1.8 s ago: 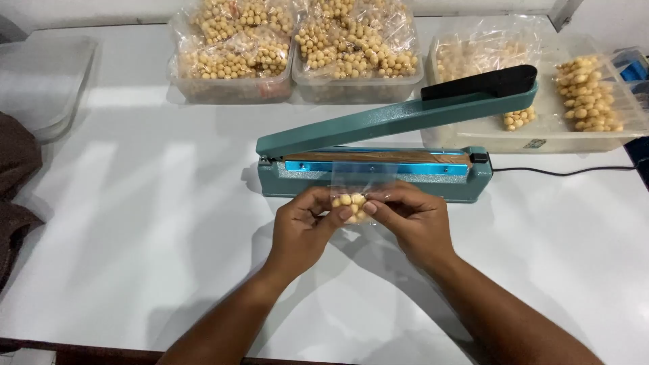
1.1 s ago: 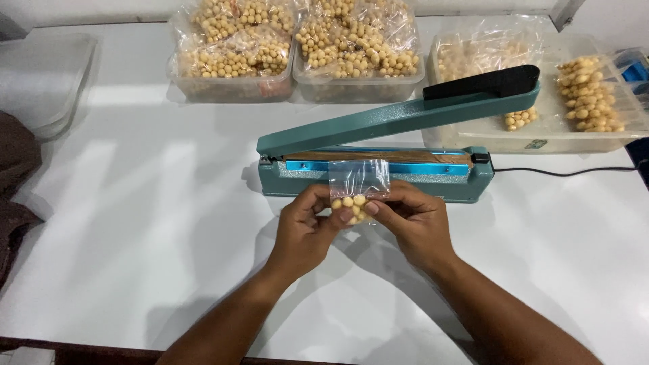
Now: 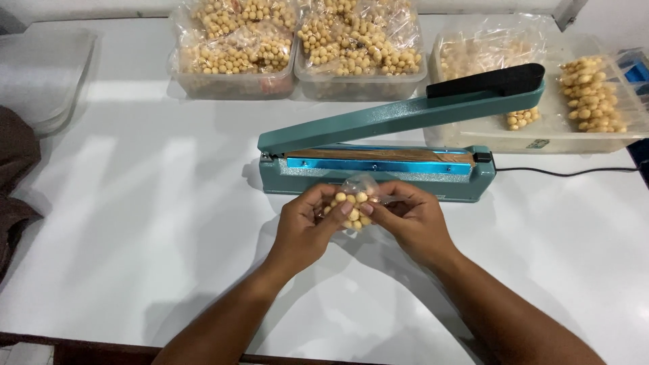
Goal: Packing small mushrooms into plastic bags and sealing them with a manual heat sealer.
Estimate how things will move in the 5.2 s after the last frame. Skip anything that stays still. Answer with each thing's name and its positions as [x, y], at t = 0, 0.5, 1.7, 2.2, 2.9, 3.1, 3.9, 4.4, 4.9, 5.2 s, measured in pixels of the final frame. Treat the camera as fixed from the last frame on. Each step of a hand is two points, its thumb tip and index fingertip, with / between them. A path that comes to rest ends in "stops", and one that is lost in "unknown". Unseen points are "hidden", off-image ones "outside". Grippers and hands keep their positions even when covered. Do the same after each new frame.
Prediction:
small clear bag of mushrooms: [353, 205] [354, 208] [355, 208] [355, 215] [356, 221] [352, 215] [354, 210] [362, 202] [362, 226] [359, 224]
left hand: [351, 205]/[349, 197] [343, 199]/[344, 202] [348, 200]/[347, 192] [357, 205]/[354, 200] [359, 210]/[354, 205] [348, 202]/[347, 201] [344, 196]/[341, 201] [350, 199]/[332, 188] [351, 213]/[347, 223] [349, 224]/[350, 231]
right hand: [359, 208]/[363, 197] [372, 194]/[372, 195] [371, 200]/[372, 199] [366, 209]/[368, 205] [358, 215]/[359, 210] [362, 208]/[362, 203] [372, 200]/[371, 201] [377, 200]/[380, 198] [369, 212]/[377, 212] [365, 227]/[368, 209]

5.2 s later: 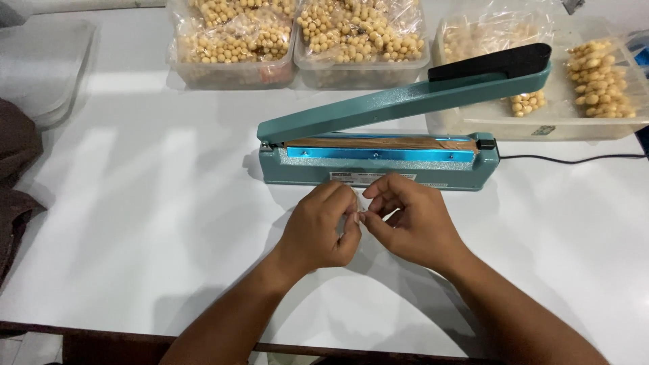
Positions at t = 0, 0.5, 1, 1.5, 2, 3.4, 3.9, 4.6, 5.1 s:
small clear bag of mushrooms: [360, 213] [362, 200] [364, 199] [360, 202] [358, 197] [358, 195] [357, 194] [358, 202] [353, 209]
left hand: [350, 213]/[352, 220] [369, 206]/[351, 213] [356, 207]/[356, 195] [352, 201]/[352, 186] [357, 206]/[354, 184] [355, 208]/[355, 180] [355, 206]/[355, 183] [353, 200]/[351, 182] [361, 241]/[361, 173]
right hand: [367, 217]/[370, 198] [372, 210]/[378, 192] [368, 210]/[374, 186] [374, 203]/[380, 201] [379, 198]/[376, 186] [380, 211]/[364, 174] [382, 210]/[368, 177] [372, 199]/[366, 182] [375, 203]/[367, 180]

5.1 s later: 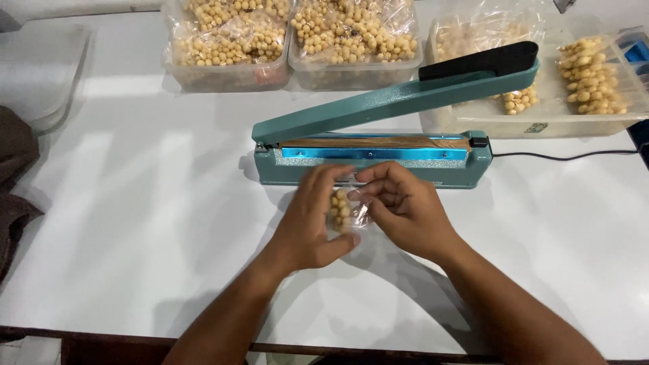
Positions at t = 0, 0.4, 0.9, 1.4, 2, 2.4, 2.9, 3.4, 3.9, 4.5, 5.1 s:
small clear bag of mushrooms: [347, 208] [343, 203] [341, 201] [343, 195] [356, 203] [334, 71] [326, 8] hidden hidden hidden hidden
small clear bag of mushrooms: [519, 100] [519, 100] [519, 100] [519, 100] [519, 100] [519, 100] [519, 100] [519, 100] [519, 100] [513, 95] [559, 21]
left hand: [354, 239]/[353, 171] [354, 223]/[357, 191] [354, 220]/[355, 189] [362, 216]/[341, 189] [362, 218]/[348, 201] [335, 74]/[316, 80] [339, 18]/outside [357, 44]/[352, 15] [368, 62]/[381, 25] [381, 60]/[398, 27] outside
right hand: [368, 201]/[360, 178] [382, 184]/[382, 162] [371, 201]/[367, 200] [372, 213]/[373, 174] [379, 192]/[380, 193] [495, 142]/[486, 127] [508, 56]/[505, 44] [471, 68]/[471, 60] [559, 57]/[562, 39] [503, 89]/[509, 68] outside/[593, 0]

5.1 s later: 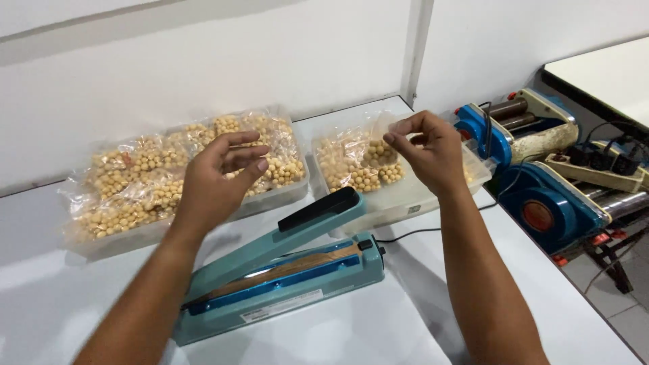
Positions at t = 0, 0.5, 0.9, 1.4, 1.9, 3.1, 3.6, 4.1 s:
small clear bag of mushrooms: [380, 147] [331, 308] [289, 339] [299, 355] [297, 349] [299, 360] [300, 350] [300, 351]
left hand: [267, 168]/[257, 136] [333, 361]/[297, 293] outside/[283, 330] outside/[282, 350] outside/[281, 346] [284, 363]/[290, 353] [277, 355]/[282, 349] [275, 351]/[280, 344]
right hand: [382, 135]/[394, 132] [325, 283]/[353, 273] [300, 363]/[303, 303] outside/[312, 353] outside/[315, 343] [316, 361]/[316, 351] [320, 341]/[318, 339] [316, 351]/[311, 323]

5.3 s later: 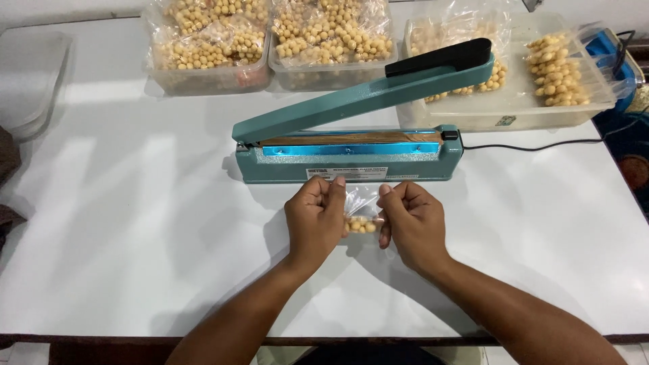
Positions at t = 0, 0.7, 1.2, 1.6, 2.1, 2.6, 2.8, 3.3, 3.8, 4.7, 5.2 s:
small clear bag of mushrooms: [361, 214] [343, 192] [348, 174] [350, 170] [352, 166] [343, 160] [338, 159] [333, 155] [324, 154] stops
left hand: [338, 180]/[344, 199] [311, 154]/[320, 176] [321, 140]/[329, 157] [322, 135]/[330, 147] [363, 185]/[349, 163] [354, 164]/[342, 174] [349, 160]/[340, 171] [338, 160]/[334, 170] [335, 165]/[328, 173] [326, 159]/[322, 172] [324, 157]/[322, 171]
right hand: [388, 186]/[382, 204] [373, 156]/[368, 176] [373, 142]/[369, 158] [374, 136]/[371, 154] [382, 131]/[377, 148] [370, 150]/[379, 152] [355, 161]/[369, 160] [350, 156]/[357, 163] [343, 161]/[350, 164] [337, 164]/[345, 164] [362, 154]/[367, 148]

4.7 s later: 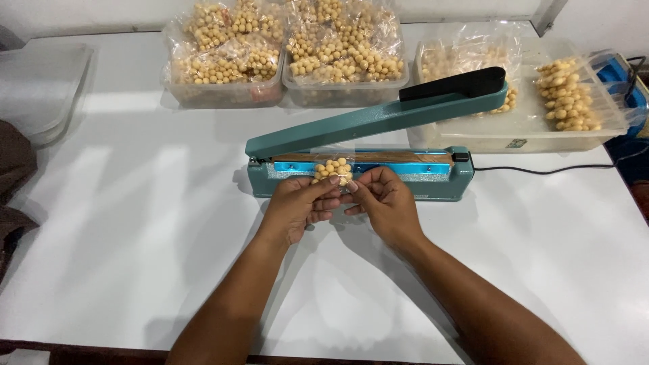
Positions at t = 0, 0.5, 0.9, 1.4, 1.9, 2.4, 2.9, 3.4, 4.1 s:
teal heat sealer with black-handled lever: [363, 150] [363, 150] [362, 152] [359, 158] [360, 165] stops
left hand: [339, 177]/[334, 189] [337, 175]/[334, 188] [337, 179]/[336, 188] [334, 178]/[335, 186] [336, 176]/[333, 190] [335, 175]/[332, 189] [334, 177]/[332, 189] [334, 177]/[332, 192] [356, 191]/[324, 136]
right hand: [350, 182]/[357, 183] [377, 175]/[382, 169] [406, 88]/[436, 49] [408, 113]/[432, 115] [406, 123]/[420, 106] [404, 122]/[421, 105] [406, 129]/[422, 116] [408, 131]/[420, 119] [406, 132]/[414, 123]

